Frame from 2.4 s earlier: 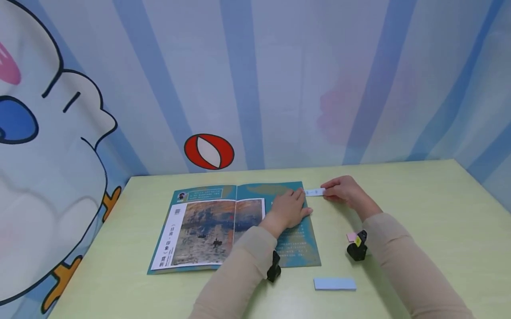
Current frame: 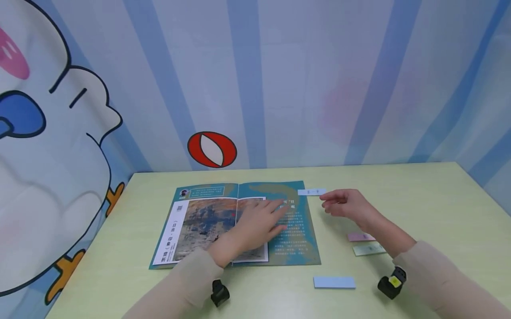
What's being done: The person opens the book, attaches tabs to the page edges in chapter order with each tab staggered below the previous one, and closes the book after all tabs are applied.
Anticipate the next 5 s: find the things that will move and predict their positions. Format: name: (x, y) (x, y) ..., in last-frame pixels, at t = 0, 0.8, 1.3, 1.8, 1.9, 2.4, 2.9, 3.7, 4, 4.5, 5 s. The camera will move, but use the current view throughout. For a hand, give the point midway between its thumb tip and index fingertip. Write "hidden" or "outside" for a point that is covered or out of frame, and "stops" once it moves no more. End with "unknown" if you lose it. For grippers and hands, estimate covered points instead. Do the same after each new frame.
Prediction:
left hand: (285, 212) (273, 244) (272, 246) stops
right hand: (318, 201) (315, 227) (312, 224) (309, 221) (310, 221) (311, 218) (311, 218) (309, 215) stops

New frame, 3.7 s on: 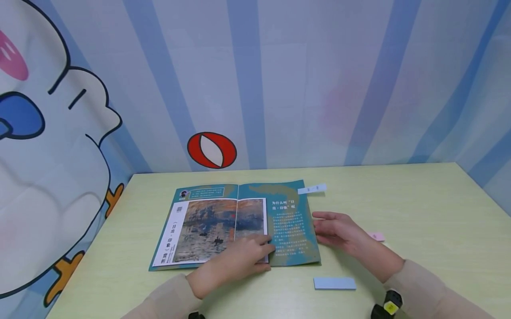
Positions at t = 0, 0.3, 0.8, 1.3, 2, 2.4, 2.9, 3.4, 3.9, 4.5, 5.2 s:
left hand: (272, 251) (273, 251) (272, 250) (273, 250) (278, 246) (284, 240) (296, 227) (296, 213) (281, 205) (265, 204) (242, 205)
right hand: (309, 215) (307, 214) (306, 215) (307, 217) (304, 208) (303, 205) (301, 204) (294, 203) (279, 206) (266, 211) (256, 217)

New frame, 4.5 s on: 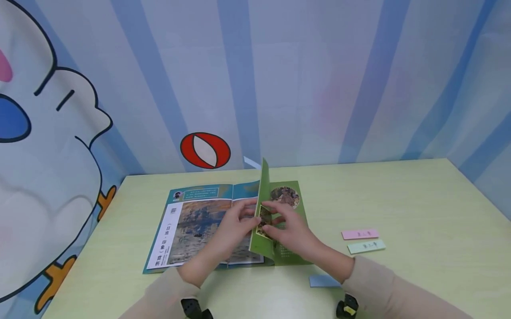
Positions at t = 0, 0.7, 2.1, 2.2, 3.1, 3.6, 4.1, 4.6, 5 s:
left hand: (259, 204) (237, 206) (180, 215) (178, 216) (168, 225) (168, 226) (169, 227) (172, 225) (177, 220)
right hand: (261, 211) (251, 217) (232, 246) (232, 250) (230, 267) (230, 268) (229, 267) (229, 263) (237, 253)

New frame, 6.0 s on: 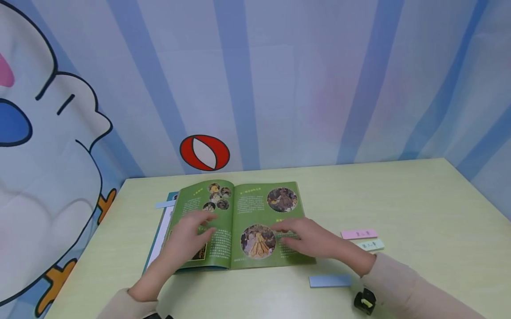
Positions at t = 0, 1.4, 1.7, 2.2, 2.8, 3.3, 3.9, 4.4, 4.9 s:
left hand: (220, 218) (269, 250) (267, 253) (266, 253) (264, 251) (262, 248) (264, 249) stops
right hand: (274, 227) (304, 212) (303, 212) (303, 212) (304, 213) (302, 212) (297, 207) (296, 201) (294, 198)

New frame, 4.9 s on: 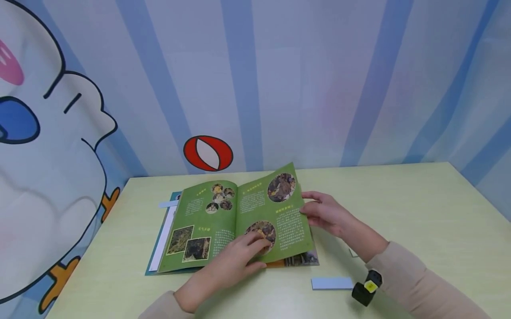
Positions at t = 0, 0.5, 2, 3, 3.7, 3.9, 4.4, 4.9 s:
left hand: (269, 248) (271, 242) (258, 212) (223, 212) (200, 215) (193, 218) (179, 226) (173, 229)
right hand: (297, 199) (289, 193) (259, 203) (246, 212) (239, 222) (235, 227) (226, 240) (224, 249)

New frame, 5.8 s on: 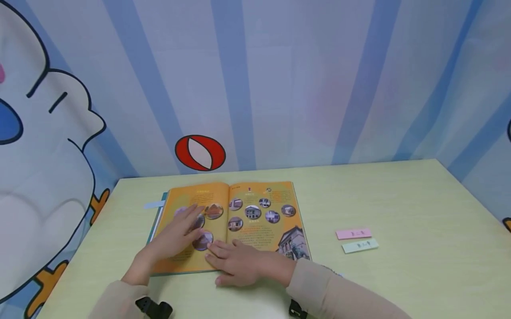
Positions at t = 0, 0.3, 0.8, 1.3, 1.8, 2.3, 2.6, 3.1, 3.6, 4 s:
left hand: (207, 213) (227, 204) (228, 204) (231, 195) stops

